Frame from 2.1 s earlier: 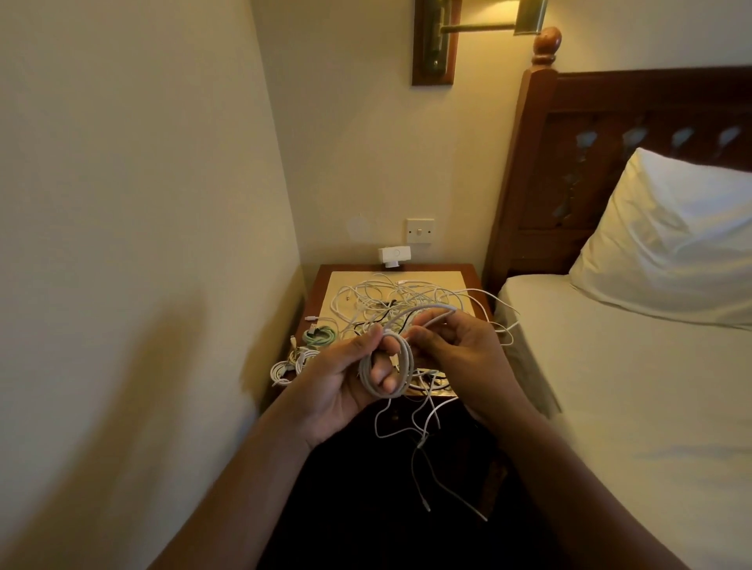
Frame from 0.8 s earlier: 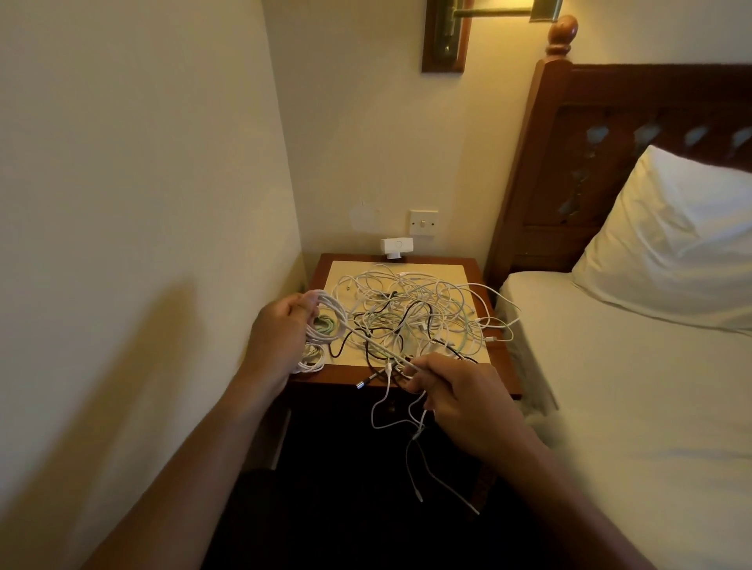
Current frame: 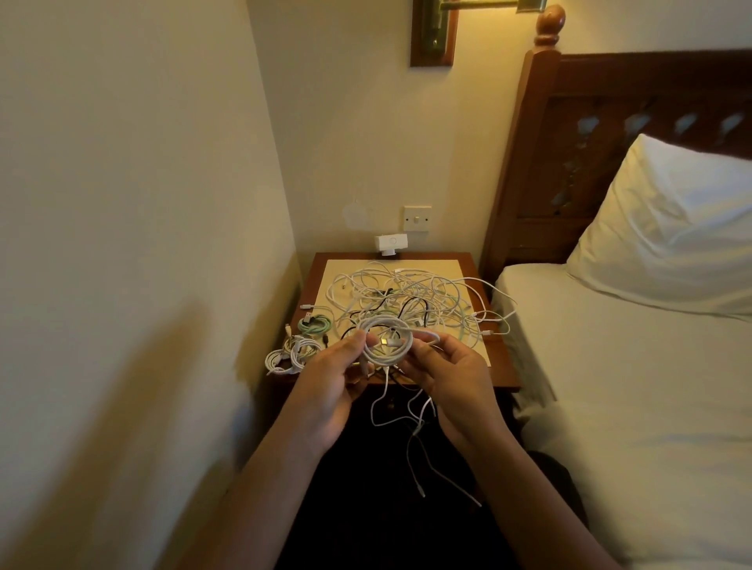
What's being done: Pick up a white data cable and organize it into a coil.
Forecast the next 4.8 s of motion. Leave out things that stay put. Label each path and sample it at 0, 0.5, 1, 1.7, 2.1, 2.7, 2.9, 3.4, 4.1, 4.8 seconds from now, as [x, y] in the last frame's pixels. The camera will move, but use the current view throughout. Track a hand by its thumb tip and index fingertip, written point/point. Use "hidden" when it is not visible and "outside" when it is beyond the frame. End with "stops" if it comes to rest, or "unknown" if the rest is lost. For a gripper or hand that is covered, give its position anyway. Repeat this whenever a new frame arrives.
white data cable: [385, 340] [396, 360] [399, 372] [395, 380] [396, 389] [391, 365] [387, 362] [398, 376] [404, 380] [403, 403]
left hand: [363, 335]/[383, 344] [394, 366]/[398, 355] [383, 360]/[384, 346] [378, 354]/[392, 356] [385, 367]/[389, 351] [383, 349]/[372, 344] [376, 348]/[363, 344] [387, 378]/[375, 364] [389, 376]/[387, 364] [388, 390]/[402, 378]
right hand: [417, 343]/[408, 335] [408, 358]/[393, 349] [395, 355]/[394, 338] [402, 369]/[403, 339] [404, 363]/[401, 358] [417, 360]/[416, 357] [417, 363]/[424, 355] [428, 355]/[410, 353] [424, 375]/[415, 354] [419, 384]/[410, 373]

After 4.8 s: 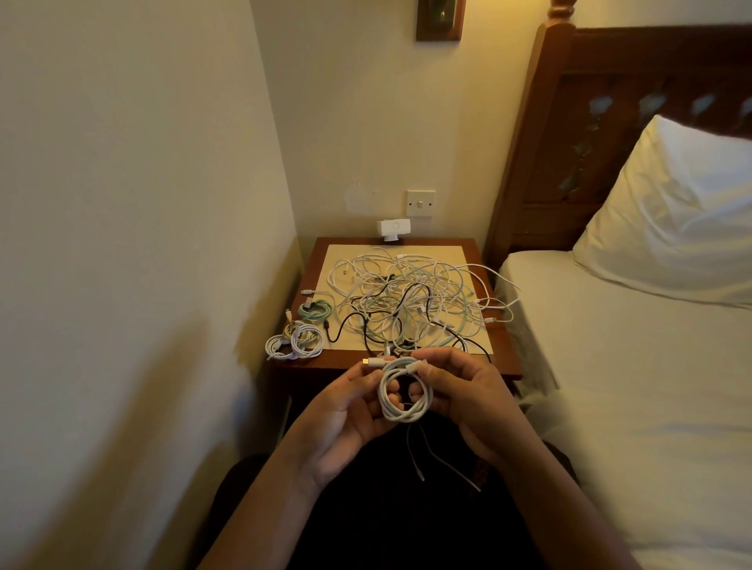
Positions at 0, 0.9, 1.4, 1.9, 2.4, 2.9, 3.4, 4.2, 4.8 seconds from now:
white data cable: [404, 390] [426, 418] [438, 447] [416, 393] [316, 305] [314, 311] stops
off-white data cable: hidden hidden hidden hidden hidden [424, 272] [452, 238] outside [366, 184]
left hand: [389, 377]/[403, 365] [411, 399]/[415, 389] [423, 425]/[436, 428] [405, 382]/[412, 371] [311, 296]/[308, 292] [312, 304]/[305, 299] [334, 245]/[336, 241] outside/[470, 5] [314, 77]/[343, 82]
right hand: [421, 371]/[412, 360] [436, 407]/[430, 383] [445, 438]/[438, 396] [428, 377]/[419, 353] [428, 318]/[418, 305] [421, 273]/[417, 265] [441, 211]/[444, 224] outside [477, 253]/[471, 262]

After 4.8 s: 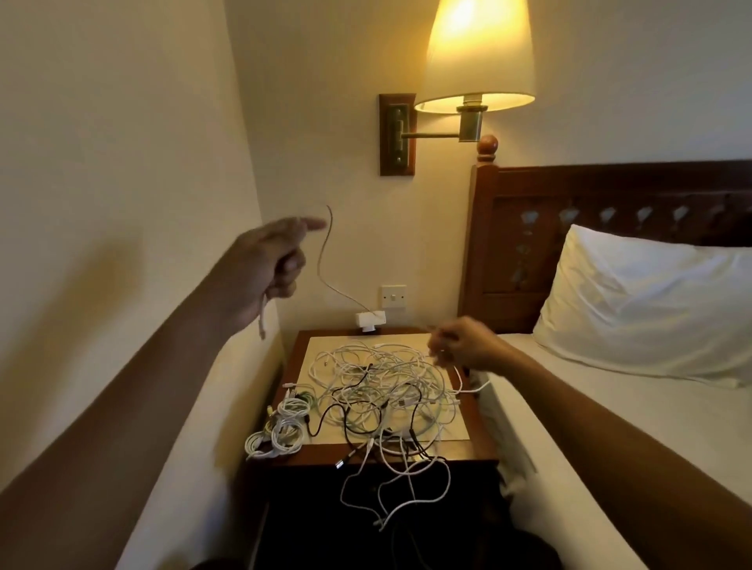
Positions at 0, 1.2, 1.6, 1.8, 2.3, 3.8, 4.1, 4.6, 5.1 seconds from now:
off-white data cable: [341, 293] [411, 275] [479, 389] [512, 358] [436, 368] [370, 366] [374, 378] [353, 424] [367, 436]
left hand: [300, 226]/[322, 227] [335, 360]/[347, 372] [333, 365]/[346, 374] [335, 357]/[349, 363] [360, 365]/[359, 388] [234, 339]/[236, 351] [211, 335]/[207, 336] [346, 359]/[355, 375] [352, 372]/[367, 382]
right hand: [438, 343]/[434, 350] [432, 297]/[419, 299] [446, 383]/[446, 398] [477, 339]/[471, 353] [416, 345]/[409, 366] [492, 392]/[487, 405] [559, 429]/[555, 448] [428, 409]/[423, 382] [353, 420]/[351, 436]

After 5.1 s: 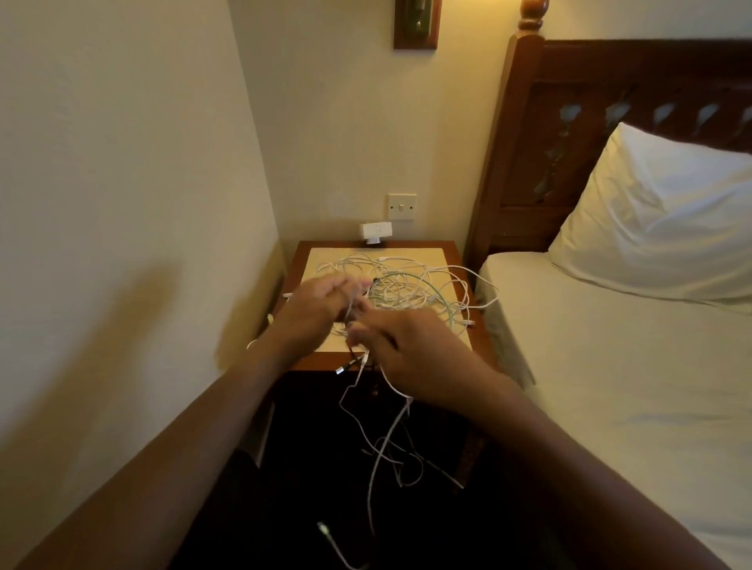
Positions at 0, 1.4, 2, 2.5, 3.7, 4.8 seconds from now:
off-white data cable: [370, 347] [338, 289] [365, 303] [331, 324] [346, 351] [369, 388]
left hand: [354, 280]/[371, 291] [215, 243]/[220, 253] [342, 264]/[353, 288] [331, 278]/[344, 287] [345, 334]/[358, 365] [367, 363]/[363, 396]
right hand: [355, 329]/[353, 346] [471, 336]/[465, 352] [417, 340]/[414, 305] [339, 356]/[329, 368] [408, 304]/[399, 301] [380, 358]/[379, 352]

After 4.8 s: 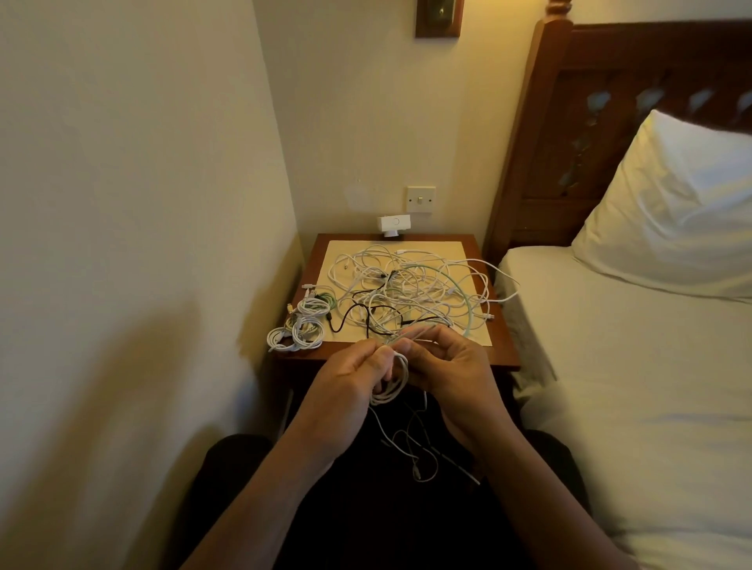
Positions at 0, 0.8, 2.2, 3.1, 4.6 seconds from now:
off-white data cable: [390, 375] [385, 380] [388, 375] [390, 385] [393, 420]
left hand: [390, 349]/[385, 383] [377, 357]/[389, 366] [370, 372]/[383, 364] [372, 374]/[393, 377] [381, 404]/[382, 380]
right hand: [401, 346]/[400, 340] [376, 378]/[368, 372] [394, 379]/[374, 382] [408, 387]/[390, 388] [401, 421]/[398, 391]

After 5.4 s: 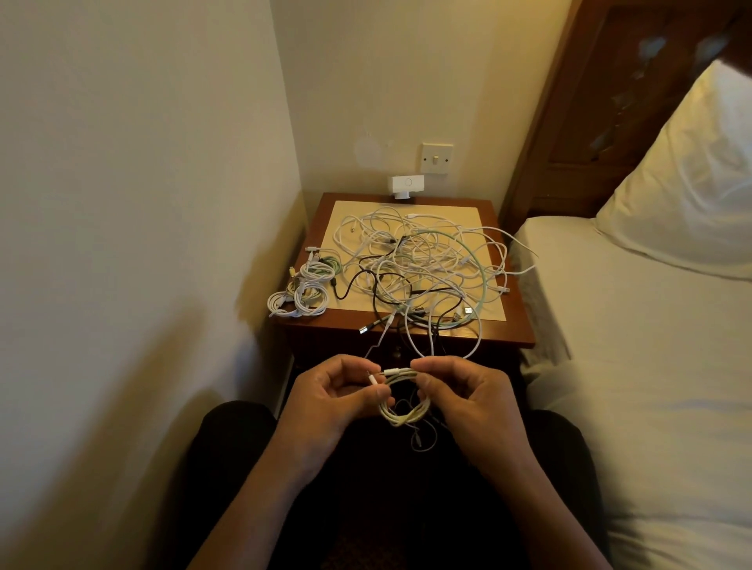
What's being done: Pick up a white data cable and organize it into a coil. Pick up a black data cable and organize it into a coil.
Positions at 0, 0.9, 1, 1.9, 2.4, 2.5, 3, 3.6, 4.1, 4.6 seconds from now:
off-white data cable: [402, 397] [356, 316] stops
white data cable: [393, 419] [393, 419] [393, 419] [379, 378] [376, 363] [375, 345] [400, 94] outside [354, 39] [319, 106]
white data cable: [464, 356] [464, 356] [464, 356] [464, 356] [460, 366] [469, 340] [476, 136] hidden hidden hidden
black data cable: hidden [439, 319] [439, 319] [439, 319] [484, 331] [492, 305] [495, 98] [457, 193] [466, 221] [488, 52]
left hand: [382, 392]/[377, 367] [347, 317]/[339, 310] [348, 316]/[340, 311] [395, 393]/[377, 392] [375, 379]/[385, 378] [369, 347]/[379, 343] [359, 104]/[361, 102] [342, 8]/[338, 5] [317, 45]/[316, 46] [302, 122]/[301, 123]
right hand: [423, 380]/[415, 363] [448, 377]/[440, 360] [442, 379]/[434, 362] [419, 395]/[417, 396] [458, 359]/[450, 364] [471, 322]/[466, 333] [497, 64]/[491, 84] [459, 199]/[457, 191] [439, 258]/[436, 268] [510, 41]/[487, 57]

